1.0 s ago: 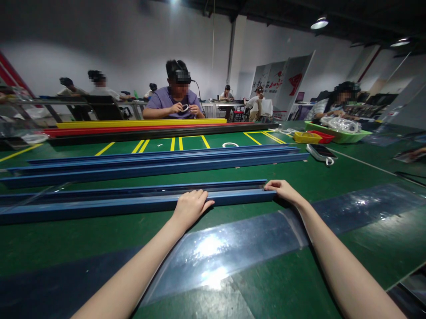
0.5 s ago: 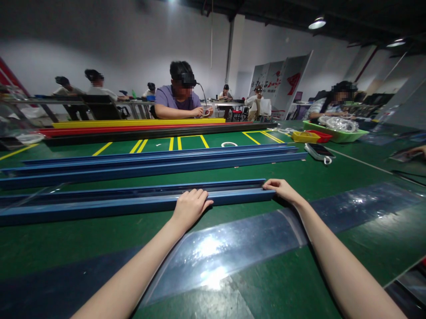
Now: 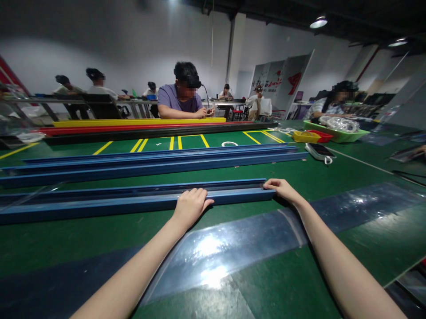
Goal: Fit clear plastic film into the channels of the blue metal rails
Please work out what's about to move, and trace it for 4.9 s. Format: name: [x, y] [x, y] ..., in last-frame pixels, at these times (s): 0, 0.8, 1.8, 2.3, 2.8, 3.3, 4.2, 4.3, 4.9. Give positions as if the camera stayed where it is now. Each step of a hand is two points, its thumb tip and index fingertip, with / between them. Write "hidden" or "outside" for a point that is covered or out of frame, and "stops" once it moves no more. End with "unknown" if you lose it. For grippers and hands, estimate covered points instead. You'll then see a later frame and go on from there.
blue metal rail lined with clear film: [128, 199] [128, 199] [128, 199] [119, 201] [106, 204] [105, 202] [122, 199] stops
left hand: [212, 200]/[203, 200] [213, 200]/[203, 200] [212, 201]/[200, 197] [192, 202]/[182, 200] [187, 204]/[177, 199] [187, 204]/[176, 199] [186, 201]/[178, 193] [185, 201]/[178, 195] [184, 199]/[174, 200]
right hand: [264, 186]/[265, 189] [263, 186]/[266, 189] [264, 184]/[265, 190] [264, 183]/[265, 190] [268, 172]/[266, 175] [214, 178]/[216, 183] [227, 177]/[229, 185] [228, 177]/[228, 183] [225, 183]/[227, 180]

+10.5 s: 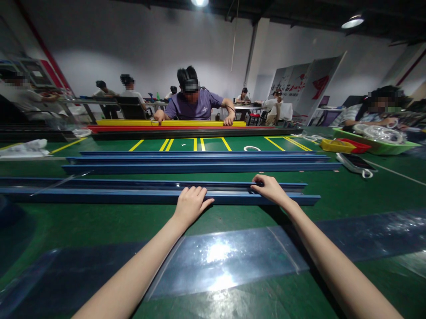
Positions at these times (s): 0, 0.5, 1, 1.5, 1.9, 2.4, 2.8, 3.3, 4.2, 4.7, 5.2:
blue metal rail lined with clear film: [160, 193] [158, 193] [158, 194] [160, 194] [163, 194] [183, 196] [189, 196] stops
left hand: [213, 199]/[204, 197] [213, 198]/[206, 195] [212, 198]/[205, 196] [213, 199]/[205, 196] [212, 196]/[205, 193] [213, 196]/[203, 194] [214, 199]/[204, 197] [213, 198]/[203, 199] [213, 200]/[201, 202] [202, 199]/[196, 197] [203, 198]/[194, 198]
right hand: [252, 185]/[253, 186] [244, 180]/[246, 184] [220, 183]/[224, 191] [219, 181]/[221, 185] [225, 182]/[226, 186] [251, 183]/[251, 186] [245, 174]/[248, 183] [235, 184]/[236, 186] [235, 187]/[239, 186] [235, 185]/[237, 186] [227, 182]/[227, 185]

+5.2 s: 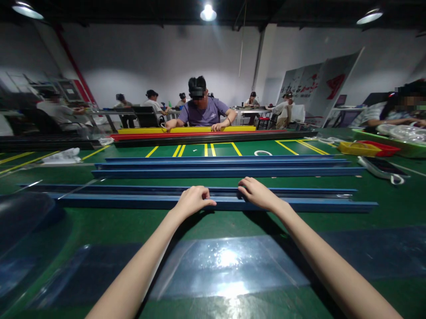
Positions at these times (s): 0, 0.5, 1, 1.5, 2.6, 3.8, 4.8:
blue metal rail lined with clear film: [200, 199] [202, 201] [215, 197] [214, 198] [212, 199] [213, 199] [223, 200]
right hand: [240, 188]/[239, 190] [236, 189]/[235, 193] [253, 184]/[257, 194] [255, 184]/[257, 193] [248, 185]/[255, 190] [240, 190]/[239, 191] [257, 191]/[248, 191]

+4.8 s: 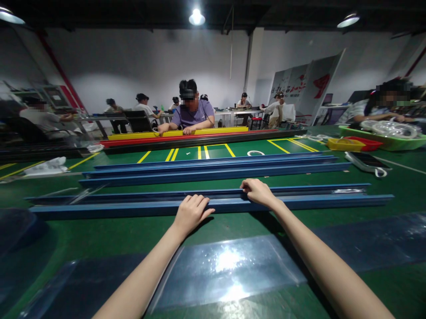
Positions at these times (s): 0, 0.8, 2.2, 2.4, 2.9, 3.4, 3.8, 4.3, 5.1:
left hand: [214, 209]/[208, 202] [213, 208]/[205, 206] [213, 207]/[204, 207] [213, 207]/[204, 207] [213, 208]/[208, 204] [213, 207]/[206, 206] [213, 208]/[207, 204] [214, 207]/[203, 205] [214, 205]/[197, 202]
right hand: [249, 192]/[241, 191] [246, 187]/[246, 189] [232, 208]/[233, 205] [232, 208]/[233, 205] [236, 191]/[235, 187] [238, 191]/[236, 191] stops

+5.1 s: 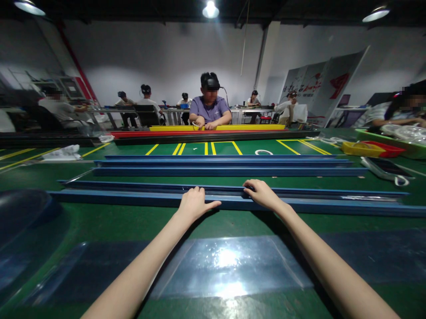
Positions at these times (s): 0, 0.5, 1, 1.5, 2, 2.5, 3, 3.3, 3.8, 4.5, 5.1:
blue metal rail lined with clear film: [228, 198] [228, 198] [228, 198] [227, 199] [229, 199] [228, 198] [228, 198] [229, 198] [230, 199] [232, 199] [239, 200]
left hand: [220, 202]/[203, 197] [218, 202]/[204, 197] [219, 203]/[209, 201] [218, 201]/[210, 201] [218, 202]/[211, 201] [217, 203]/[210, 201] [217, 203]/[210, 201] [218, 202]/[210, 202] [218, 203]/[209, 202] [219, 204]/[214, 197] [219, 203]/[211, 200]
right hand: [245, 189]/[242, 190] [245, 189]/[242, 189] [245, 189]/[242, 189] [244, 189]/[241, 189] [243, 190]/[242, 190] [244, 189]/[241, 190] [243, 190]/[241, 190] [244, 190]/[242, 190] [244, 189]/[242, 190] [252, 190]/[246, 190] [279, 191]/[271, 192]

